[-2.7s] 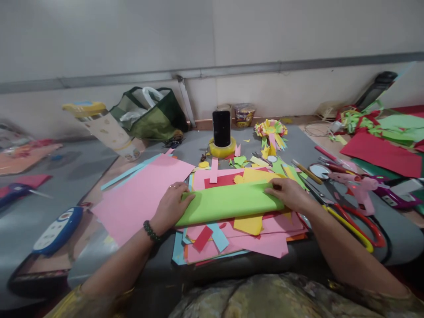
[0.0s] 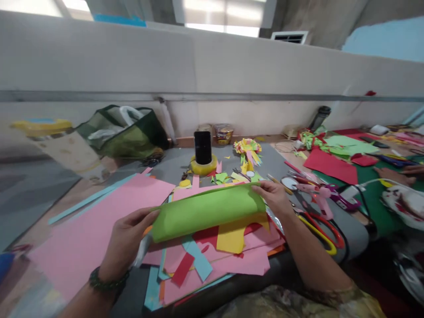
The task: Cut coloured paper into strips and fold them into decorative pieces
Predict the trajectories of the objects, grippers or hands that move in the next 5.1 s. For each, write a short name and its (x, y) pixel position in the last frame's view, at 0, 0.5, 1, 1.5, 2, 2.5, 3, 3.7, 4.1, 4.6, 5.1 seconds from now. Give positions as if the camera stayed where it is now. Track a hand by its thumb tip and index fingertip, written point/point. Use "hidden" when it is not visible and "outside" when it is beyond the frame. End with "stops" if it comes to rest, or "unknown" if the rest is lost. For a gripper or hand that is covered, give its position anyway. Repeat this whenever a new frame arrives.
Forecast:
lime green paper sheet: (209, 212) (210, 214) (209, 215) (218, 212) (215, 213) (216, 213) (212, 219) (217, 216) (216, 212) (218, 212) (217, 216)
left hand: (160, 212)/(159, 210) (161, 213)/(160, 210) (162, 213)/(158, 211) (163, 213)/(162, 215) (165, 213)/(164, 220) (166, 213)/(166, 221) (168, 216)/(178, 203) (209, 229)/(213, 211) (216, 239)/(225, 221) stops
right hand: (249, 187)/(248, 189) (251, 186)/(254, 192) (251, 185)/(259, 195) (249, 187)/(253, 193) (246, 187)/(253, 196) (243, 186)/(251, 196) (243, 194)/(246, 197) (243, 194)/(245, 195) (234, 212)/(227, 213) (233, 238)/(229, 234) (263, 222)/(253, 225)

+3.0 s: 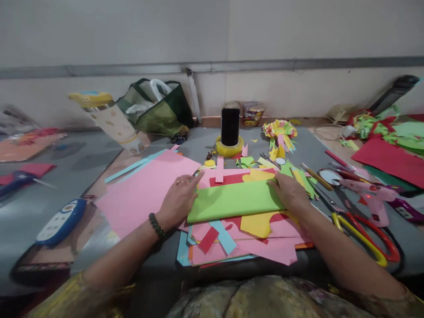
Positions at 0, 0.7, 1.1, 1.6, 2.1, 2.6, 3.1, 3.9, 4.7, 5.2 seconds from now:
lime green paper sheet: (235, 201) (240, 199) (241, 195) (242, 195) (241, 199) (238, 200) (239, 199) (239, 200) (255, 190) (240, 204)
left hand: (195, 191)/(203, 181) (233, 210)/(237, 194) (239, 221)/(248, 205) (237, 220)/(248, 204) (237, 219)/(249, 206) (216, 262)/(227, 219) (197, 284)/(203, 226) (196, 216)/(193, 195) (182, 189)/(187, 193) (186, 230)/(200, 228)
right hand: (271, 181)/(273, 185) (270, 181)/(271, 182) (260, 198)/(252, 198) (257, 223)/(252, 218) (292, 214)/(279, 215) (296, 217)/(277, 217) (302, 221)/(282, 213) (282, 194)/(279, 181) (312, 186)/(307, 189) (300, 227)/(280, 224)

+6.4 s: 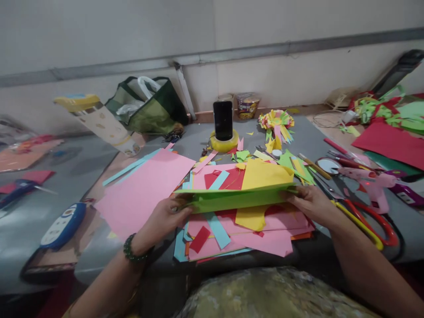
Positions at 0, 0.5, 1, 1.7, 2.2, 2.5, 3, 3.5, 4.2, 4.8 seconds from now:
lime green paper sheet: (235, 198) (236, 188) (235, 185) (234, 188) (234, 189) (231, 187) (235, 193) (234, 192) (242, 194) (234, 194)
left hand: (195, 206)/(189, 216) (198, 202)/(189, 207) (198, 193)/(188, 202) (196, 198)/(188, 206) (196, 199)/(189, 209) (191, 197)/(185, 198) (222, 237)/(228, 202) (215, 254)/(218, 208) (231, 214)/(227, 185) (229, 183)/(224, 184)
right hand: (276, 195)/(277, 203) (275, 194)/(286, 204) (273, 189)/(281, 200) (273, 189)/(281, 199) (274, 191)/(281, 199) (279, 200)/(284, 198) (276, 190)/(267, 179) (261, 218)/(255, 212) (318, 199)/(315, 203) (314, 195)/(309, 196)

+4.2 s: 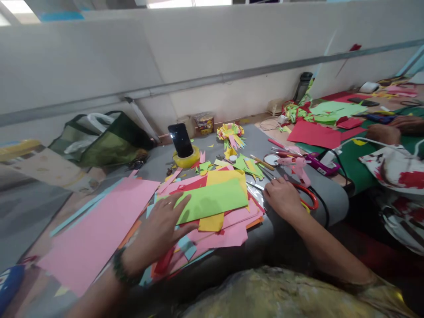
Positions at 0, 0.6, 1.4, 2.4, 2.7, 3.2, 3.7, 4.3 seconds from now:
lime green paper sheet: (204, 201) (198, 204) (197, 208) (203, 202) (203, 207) (201, 206) (200, 207) hidden
slim black-handled knife: (263, 189) (262, 187) (230, 178) (272, 186) (269, 200) (271, 200) (259, 201) (253, 207)
left hand: (194, 223)/(190, 197) (191, 195)/(188, 197) (188, 197)/(195, 194) (196, 190)/(203, 192) (199, 191)/(203, 193) (221, 215)/(225, 194) (224, 217)/(227, 196) unknown
right hand: (267, 188)/(268, 193) (264, 186)/(262, 188) (230, 186)/(233, 189) (270, 192)/(266, 194) (273, 206)/(264, 201) (272, 204)/(265, 206) (265, 206)/(264, 208) (261, 210)/(259, 212)

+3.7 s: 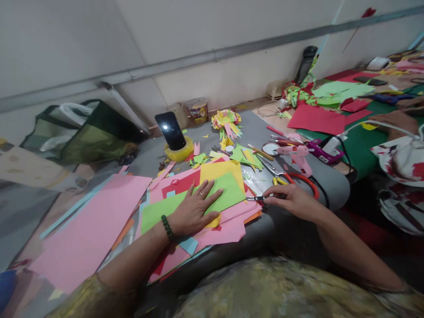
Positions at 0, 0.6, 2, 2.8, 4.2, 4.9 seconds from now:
lime green paper sheet: (195, 202) hidden (197, 194) (205, 190) hidden (207, 193)
slim black-handled knife: (257, 199) (252, 205) (235, 200) (236, 196) (222, 204) (210, 218)
right hand: (264, 199)/(263, 201) (259, 204)/(257, 205) (241, 198)/(241, 201) (240, 194)/(240, 195) (230, 202)/(229, 201) (216, 217)/(215, 217)

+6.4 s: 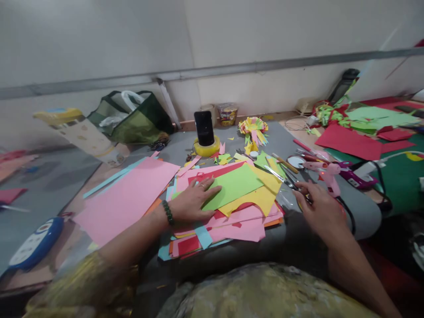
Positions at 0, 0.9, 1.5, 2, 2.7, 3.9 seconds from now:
lime green paper sheet: (225, 188) (221, 186) (215, 193) (213, 203) (214, 196) (212, 194)
slim black-handled knife: (285, 181) (284, 191) (282, 200) (282, 200) (282, 200) hidden
left hand: (214, 213)/(221, 188) (202, 182)/(202, 188) (189, 212)/(204, 199) (187, 226)/(203, 219) (192, 214)/(199, 215) (184, 191)/(184, 189)
right hand: (294, 193)/(289, 190) (249, 182)/(247, 173) (241, 197)/(237, 198) (259, 215)/(242, 213) (246, 202)/(241, 206) (237, 187)/(242, 185)

